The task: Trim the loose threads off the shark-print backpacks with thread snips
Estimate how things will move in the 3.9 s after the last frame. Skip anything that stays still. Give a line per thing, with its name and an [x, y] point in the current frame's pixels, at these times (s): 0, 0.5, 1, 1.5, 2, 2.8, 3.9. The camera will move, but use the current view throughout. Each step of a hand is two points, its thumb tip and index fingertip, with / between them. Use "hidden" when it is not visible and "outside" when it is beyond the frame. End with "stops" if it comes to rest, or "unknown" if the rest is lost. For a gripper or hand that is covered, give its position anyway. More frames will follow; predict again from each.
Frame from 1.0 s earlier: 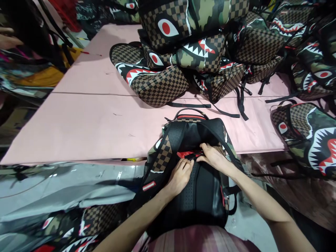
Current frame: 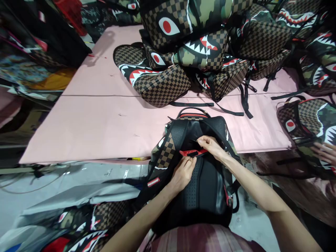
shark-print checkered camo backpack: [193, 175] [192, 177] [192, 176] [192, 176] [190, 173] [209, 166] [209, 172]
black thread snips: hidden hidden hidden hidden [240, 245] [192, 224] [242, 231]
left hand: [190, 167]/[198, 159] [187, 150]/[186, 154] [185, 147]/[187, 150] [180, 173]/[184, 165] [152, 215]/[152, 194] [190, 213]/[186, 195] [216, 225]/[216, 218]
right hand: [197, 140]/[198, 144] [198, 149]/[198, 148] [197, 147]/[196, 149] [222, 151]/[219, 148] [234, 237]/[227, 242] [187, 232]/[190, 216] [243, 237]/[244, 223]

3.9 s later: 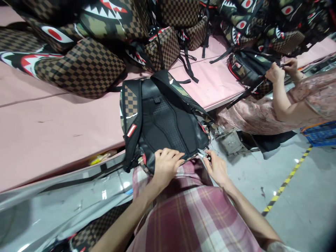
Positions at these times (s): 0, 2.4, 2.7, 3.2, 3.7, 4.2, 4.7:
shark-print checkered camo backpack: [164, 125] [159, 125] [159, 126] [160, 129] [155, 125] [160, 122] [163, 127]
black thread snips: [205, 155] [208, 135] [208, 135] [185, 101] [198, 79] [204, 83] [185, 115]
left hand: [182, 160]/[182, 156] [110, 132]/[107, 125] [116, 131]/[117, 125] [121, 112]/[126, 108] [125, 114]/[128, 112] [133, 134]/[136, 133] [134, 125]/[132, 119]
right hand: [205, 157]/[206, 150] [202, 135]/[204, 131] [203, 136]/[205, 131] [185, 102]/[181, 96] [191, 83]/[189, 85] [197, 86]/[194, 89] [188, 112]/[183, 110]

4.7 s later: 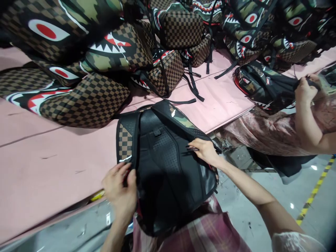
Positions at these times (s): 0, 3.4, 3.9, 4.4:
shark-print checkered camo backpack: [168, 168] [167, 167] [171, 159] [166, 174]
black thread snips: [193, 148] hidden [248, 219] hidden
left hand: [136, 171]/[134, 162] [119, 207]/[130, 202] outside outside
right hand: [196, 144]/[190, 142] [215, 168]/[214, 173] [243, 224]/[249, 224] [230, 203]/[228, 202]

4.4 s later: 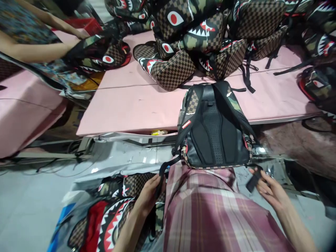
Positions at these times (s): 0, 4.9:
shark-print checkered camo backpack: [214, 127] [209, 101]
left hand: [164, 177]/[165, 180] [137, 79]/[151, 92]
right hand: [260, 172]/[257, 173] [260, 121]/[252, 132]

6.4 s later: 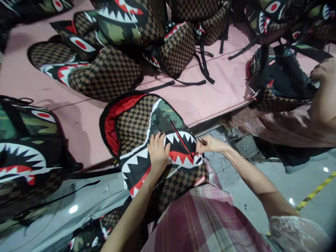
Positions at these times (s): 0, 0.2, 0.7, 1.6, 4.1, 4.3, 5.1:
shark-print checkered camo backpack: [156, 150] [161, 149] [160, 147] [163, 147] [167, 154] [163, 152] [155, 152]
black thread snips: [202, 141] [208, 130] [193, 108] hidden [186, 106] stops
left hand: [169, 144]/[166, 135] [180, 138]/[170, 127] [184, 134]/[177, 124] [169, 106]/[169, 109] [129, 107]/[128, 107] [129, 102]/[133, 105] [128, 197]/[141, 193]
right hand: [195, 149]/[197, 150] [200, 137]/[199, 139] [197, 112]/[193, 106] [180, 108]/[180, 105] unknown

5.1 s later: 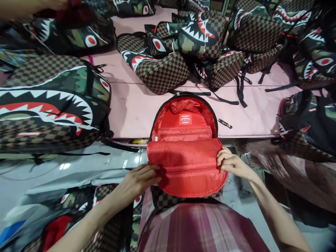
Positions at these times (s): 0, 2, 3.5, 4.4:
shark-print checkered camo backpack: [186, 150] [193, 156] [195, 162] [181, 180]
black thread snips: [225, 124] [219, 112] [243, 154] [167, 170]
right hand: [222, 170]/[223, 176] [216, 112]/[218, 115] [226, 147]/[226, 129] [176, 155]/[171, 152]

